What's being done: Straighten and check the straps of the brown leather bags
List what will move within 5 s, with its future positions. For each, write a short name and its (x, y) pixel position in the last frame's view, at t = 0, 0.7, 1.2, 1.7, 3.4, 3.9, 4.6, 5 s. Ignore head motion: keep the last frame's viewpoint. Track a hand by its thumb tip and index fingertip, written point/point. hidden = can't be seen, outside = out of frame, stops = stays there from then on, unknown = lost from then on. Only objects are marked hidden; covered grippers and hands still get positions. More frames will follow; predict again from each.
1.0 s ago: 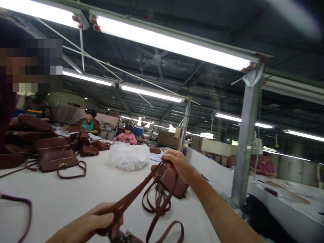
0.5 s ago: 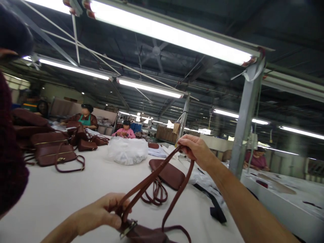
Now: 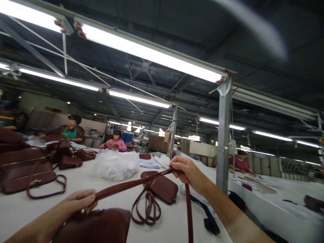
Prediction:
brown leather shoulder bag: (96, 227) (72, 230) (68, 228) (67, 242) (67, 234) (10, 235) outside outside
right hand: (171, 165)/(171, 169) (139, 167)/(138, 172) (127, 217)/(123, 207) outside (162, 185)/(159, 189) (162, 204)/(158, 203) outside outside

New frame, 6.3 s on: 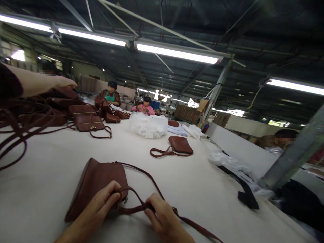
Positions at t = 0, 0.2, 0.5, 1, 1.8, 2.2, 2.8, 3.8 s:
brown leather shoulder bag: (96, 188) (96, 187) (90, 193) (94, 198) (111, 190) (107, 195) (107, 193) (106, 190)
left hand: (122, 192)/(118, 202) (122, 186)/(115, 195) (135, 186)/(128, 192) (138, 197)/(138, 193) (131, 189)/(129, 203) (147, 211)/(146, 210) (136, 211)/(135, 209) (130, 203)/(127, 207)
right hand: (148, 212)/(146, 213) (141, 211)/(141, 212) (124, 218)/(126, 214) (123, 203)/(124, 219) (150, 215)/(144, 193) (142, 218)/(133, 188) (142, 227)/(136, 191) (156, 202)/(152, 190)

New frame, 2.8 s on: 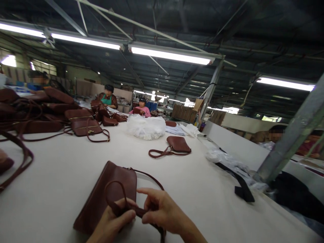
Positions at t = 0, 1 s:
left hand: (137, 211)/(135, 210) (130, 204)/(127, 208)
right hand: (143, 226)/(136, 192) (156, 201)/(151, 190)

